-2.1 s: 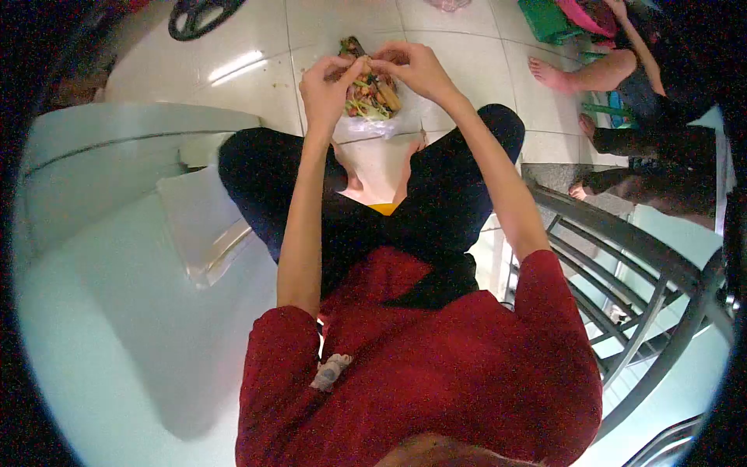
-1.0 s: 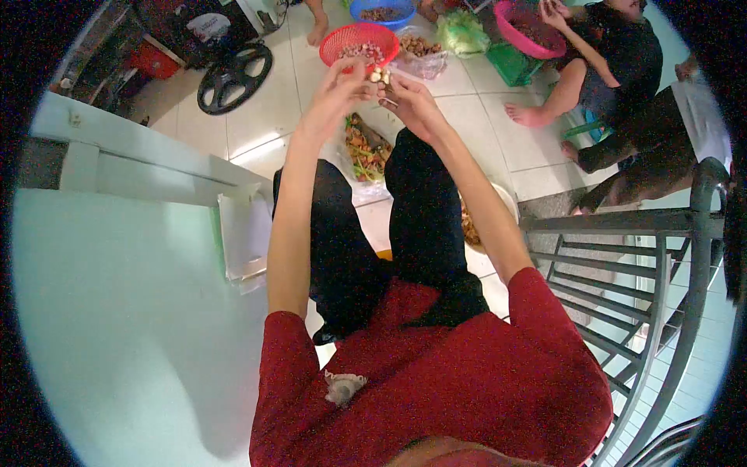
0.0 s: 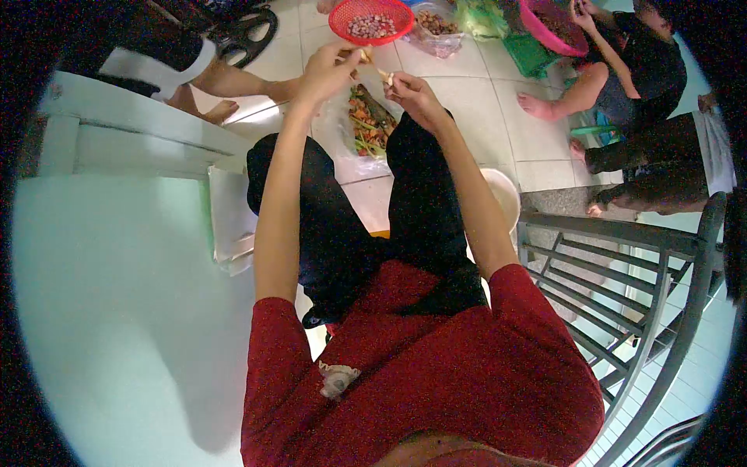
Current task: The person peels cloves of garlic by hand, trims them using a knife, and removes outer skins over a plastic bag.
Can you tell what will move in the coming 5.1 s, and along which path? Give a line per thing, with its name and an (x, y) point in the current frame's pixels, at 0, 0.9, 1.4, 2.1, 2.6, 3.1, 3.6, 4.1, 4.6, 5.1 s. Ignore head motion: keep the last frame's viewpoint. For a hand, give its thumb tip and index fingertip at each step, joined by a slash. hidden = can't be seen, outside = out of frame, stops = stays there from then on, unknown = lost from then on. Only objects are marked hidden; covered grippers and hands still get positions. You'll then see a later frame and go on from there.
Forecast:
garlic clove: (364, 55) (349, 62) (370, 85) (376, 82) (377, 86) (378, 84) (366, 77) (347, 61) (360, 54) (372, 56)
left hand: (362, 55)/(363, 51) (348, 60)/(349, 57) (370, 76)/(362, 77) (382, 84)/(375, 78) (372, 79)/(369, 72) (379, 79)/(376, 72) (368, 74)/(370, 60) (346, 63)/(345, 46) (370, 64)/(357, 49) (380, 64)/(369, 52)
right hand: (393, 81)/(383, 82) (371, 81)/(365, 76) (377, 91)/(373, 88) (387, 87)/(373, 86) (388, 86)/(373, 84) (390, 85)/(376, 85) (395, 80)/(382, 81) (367, 92)/(374, 88) (381, 81)/(376, 77) (384, 64)/(379, 61)

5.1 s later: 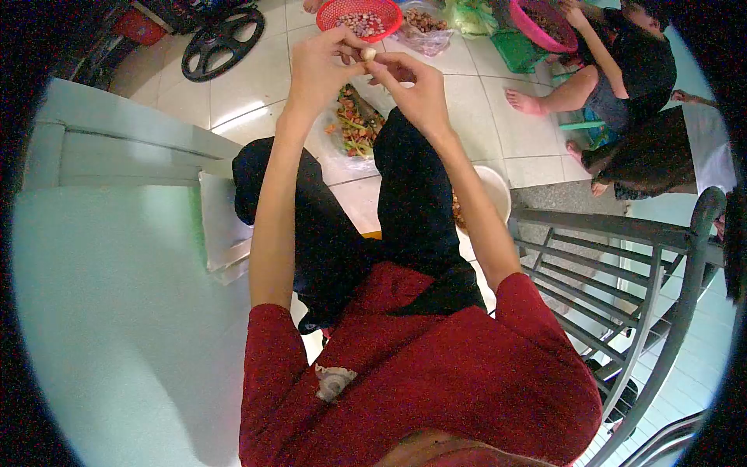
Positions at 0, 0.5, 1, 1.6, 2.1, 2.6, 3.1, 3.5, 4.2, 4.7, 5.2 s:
garlic clove: (368, 54) (361, 56) (365, 55) (372, 56) (389, 47) (365, 25) (398, 47) (327, 30) (362, 52) (373, 96) (393, 90)
left hand: (375, 63)/(365, 50) (366, 64)/(355, 51) (371, 59)/(361, 49) (373, 61)/(364, 50) (399, 57)/(380, 45) (388, 29)/(366, 22) (415, 55)/(389, 45) (343, 30)/(330, 30) (370, 55)/(350, 47) (377, 110)/(363, 88) (400, 97)/(385, 83)
right hand: (379, 62)/(374, 59) (372, 65)/(370, 59) (380, 61)/(379, 54) (386, 60)/(391, 55) (408, 53)/(407, 49) (671, 185)/(593, 178) (425, 211)/(408, 214) (410, 59)/(413, 14) (370, 63)/(372, 65) (382, 106)/(376, 106) (399, 101)/(395, 99)

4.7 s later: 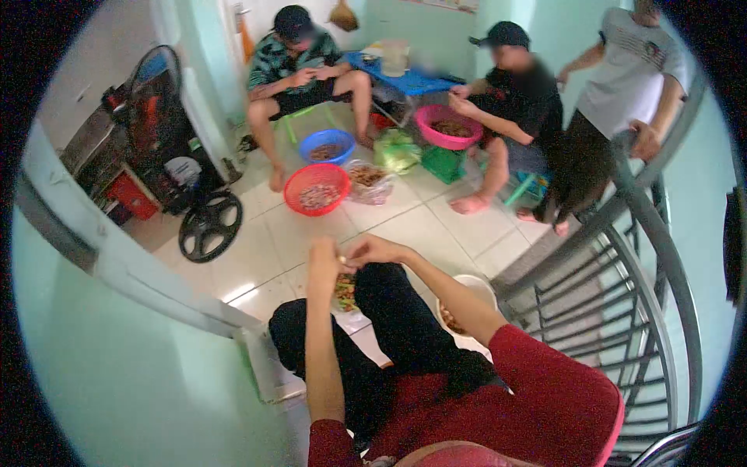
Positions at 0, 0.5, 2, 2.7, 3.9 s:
garlic clove: (342, 259) (353, 250) (352, 239) (350, 241) (346, 240)
left hand: (348, 268)/(334, 255) (360, 254)/(347, 247) (357, 238)/(346, 236) (352, 243)/(346, 241) (347, 240)/(343, 230)
right hand: (350, 264)/(346, 265) (360, 256)/(357, 256) (358, 238)/(356, 241) stops

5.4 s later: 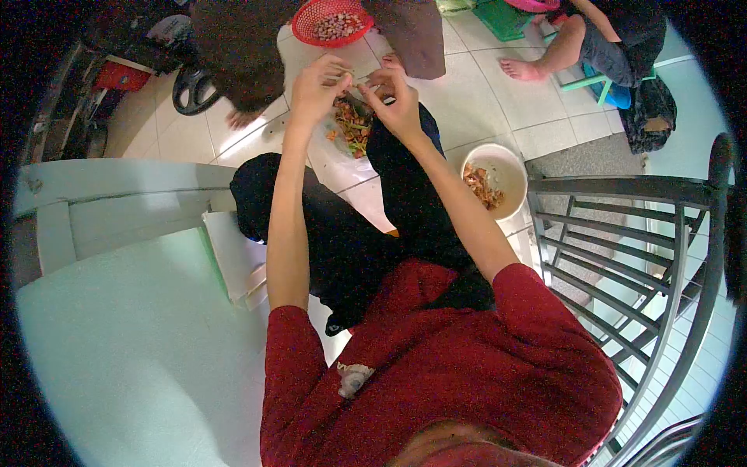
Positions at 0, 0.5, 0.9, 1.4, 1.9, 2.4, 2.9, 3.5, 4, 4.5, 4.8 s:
left hand: (348, 78)/(348, 67) (354, 84)/(349, 73) (356, 86)/(350, 74) (357, 88)/(360, 66) (353, 86)/(358, 58) (354, 90)/(358, 58) (353, 91)/(354, 57) (350, 89)/(355, 65) (351, 84)/(358, 58) (353, 85)/(350, 46) (352, 81)/(350, 47)

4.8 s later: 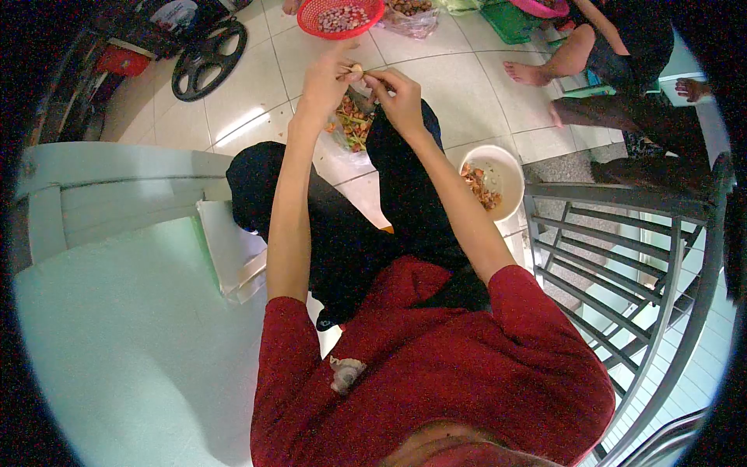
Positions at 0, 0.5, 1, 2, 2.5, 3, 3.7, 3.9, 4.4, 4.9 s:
left hand: (358, 74)/(359, 40) (362, 82)/(352, 70) (362, 85)/(354, 70) (356, 79)/(350, 71) (358, 80)/(350, 71) (361, 78)/(352, 69) (359, 70)/(353, 67) stops

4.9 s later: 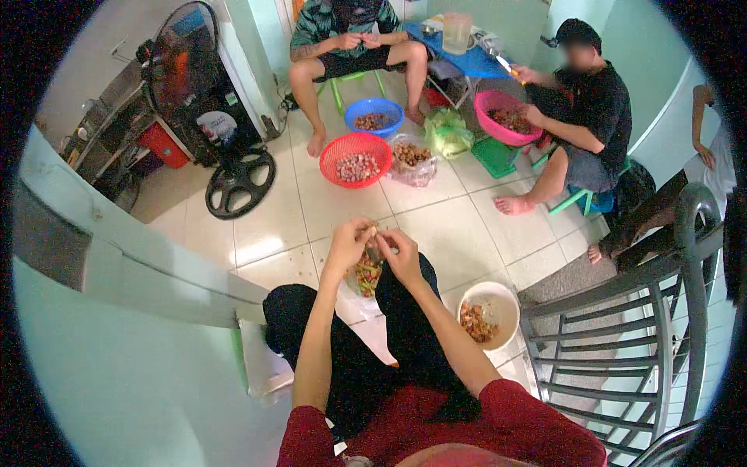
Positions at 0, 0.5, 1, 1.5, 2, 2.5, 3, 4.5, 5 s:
garlic clove: (372, 231) (376, 229) (364, 223) (344, 192) (336, 192) (333, 194) (385, 222) (377, 224) (377, 223)
left hand: (373, 229)/(374, 224) (375, 230)/(375, 227) (364, 225)/(371, 211) (343, 195)/(327, 178) (338, 194)/(318, 181) (330, 195)/(330, 192) (382, 222)/(380, 223) (375, 221)/(372, 221) (375, 221)/(371, 221)
right hand: (379, 240)/(380, 236) (381, 239)/(382, 235) (383, 233)/(384, 229) (366, 228)/(368, 225) (362, 231)/(366, 228) (363, 233)/(365, 220) (388, 230)/(389, 216) (382, 230)/(381, 222) (382, 229)/(380, 222)

